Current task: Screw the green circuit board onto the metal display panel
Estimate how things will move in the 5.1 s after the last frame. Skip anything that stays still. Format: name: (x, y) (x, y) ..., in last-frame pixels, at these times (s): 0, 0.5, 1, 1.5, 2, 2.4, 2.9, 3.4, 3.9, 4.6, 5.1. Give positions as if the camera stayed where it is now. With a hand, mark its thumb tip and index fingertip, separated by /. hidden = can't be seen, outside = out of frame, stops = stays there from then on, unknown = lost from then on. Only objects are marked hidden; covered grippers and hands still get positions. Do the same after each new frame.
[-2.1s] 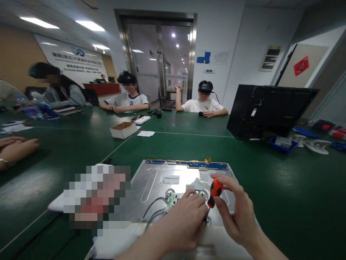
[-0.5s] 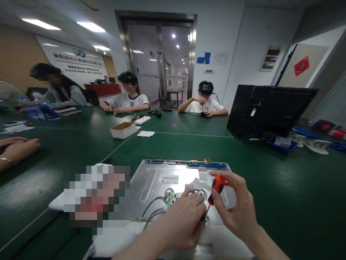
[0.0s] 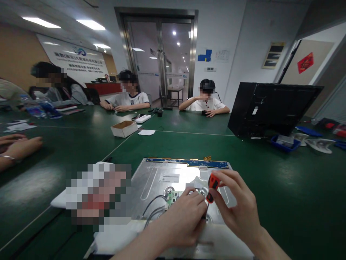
orange and black screwdriver: (212, 188) (217, 192) (214, 192) (216, 194) (213, 195) (218, 197) (215, 194) (214, 194) (218, 196) stops
left hand: (203, 224)/(205, 218) (203, 222)/(208, 218) (206, 222)/(208, 218) (204, 223)/(208, 219) (205, 222)/(208, 218) (203, 223)/(207, 221) (205, 222)/(208, 218) (206, 220)/(209, 216) (205, 222)/(209, 217) (206, 220)/(210, 213) (206, 221)/(210, 217)
right hand: (217, 190)/(213, 175) (217, 194)/(218, 177) (215, 193)/(212, 176) (215, 196)/(216, 179) (214, 197)/(212, 181) (214, 199)/(216, 186) (218, 200)/(213, 183) (218, 198)/(214, 183) (215, 197)/(216, 183) (215, 197)/(215, 185) (217, 199)/(215, 186)

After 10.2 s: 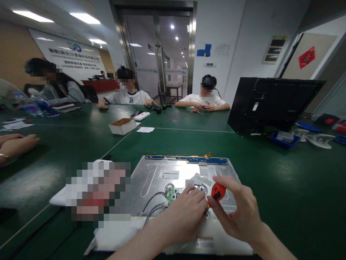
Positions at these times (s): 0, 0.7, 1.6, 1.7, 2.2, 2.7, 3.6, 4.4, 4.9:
orange and black screwdriver: (217, 194) (217, 194) (232, 187) (238, 178) (247, 210) (243, 233) (269, 194) (312, 196) (335, 219)
metal display panel: (182, 198) (182, 198) (182, 198) (182, 198) (185, 199) (185, 200) (236, 195) (275, 194) (279, 193)
left hand: (206, 215)/(207, 213) (205, 219)/(208, 212) (203, 217)/(207, 201) (197, 199)/(200, 185) (133, 218)/(140, 196) (136, 236)/(143, 204) (210, 247)/(204, 202) outside/(251, 205) (299, 257)/(256, 205)
right hand: (215, 195)/(213, 182) (215, 196)/(213, 182) (229, 186)/(230, 169) (235, 181)/(233, 163) (240, 208)/(236, 210) (239, 233)/(227, 212) (256, 187)/(257, 195) (302, 192)/(300, 193) (319, 214)/(319, 216)

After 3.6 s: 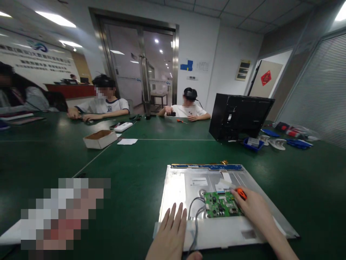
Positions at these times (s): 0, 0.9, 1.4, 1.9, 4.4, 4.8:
orange and black screwdriver: (242, 194) (272, 191) (288, 207) (267, 186) hidden hidden
metal display panel: (215, 199) (245, 193) (248, 192) (251, 192) hidden hidden
left hand: (194, 256)/(188, 212) (257, 250)/(228, 207) (262, 243)/(232, 205) (235, 237)/(216, 201) (265, 248)/(260, 239) unknown
right hand: (232, 189)/(233, 196) (265, 188)/(265, 190) (278, 205)/(278, 207) (256, 183)/(258, 184) unknown

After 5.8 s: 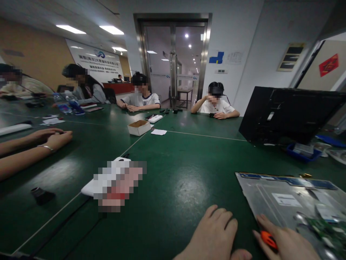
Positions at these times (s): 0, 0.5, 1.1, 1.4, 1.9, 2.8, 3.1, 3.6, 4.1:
orange and black screwdriver: (269, 240) (181, 241) (253, 204) (255, 214) (238, 207) (246, 200) (245, 202) (234, 197) (228, 193)
metal display panel: (305, 217) (244, 216) (215, 208) (204, 205) (199, 206) stops
left hand: (249, 253)/(237, 227) (215, 182)/(217, 185) (190, 185)/(194, 177) (181, 182)/(187, 175) (174, 179)/(180, 177) (177, 187)/(180, 193) (173, 186)/(176, 189) (175, 195)/(177, 198) (181, 181)/(184, 186)
right hand: (252, 236)/(243, 221) (177, 249)/(184, 223) (244, 202)/(239, 193) (246, 209)/(241, 196) (230, 206)/(223, 192) (237, 199)/(232, 199) (238, 205)/(233, 202) (233, 200)/(225, 198) (225, 193)/(221, 197)

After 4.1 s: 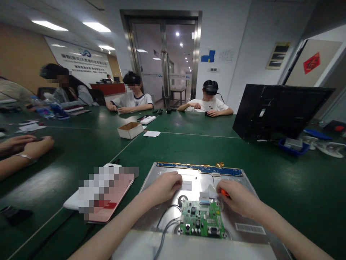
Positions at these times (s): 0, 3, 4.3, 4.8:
orange and black screwdriver: (224, 193) (217, 192) (243, 176) (248, 187)
left hand: (176, 185)/(180, 189) (94, 220)/(104, 202) (187, 172)/(184, 177) (190, 184)/(187, 182)
right hand: (221, 194)/(217, 198) (211, 190)/(206, 192) (228, 177)/(225, 176) (238, 167)/(230, 176)

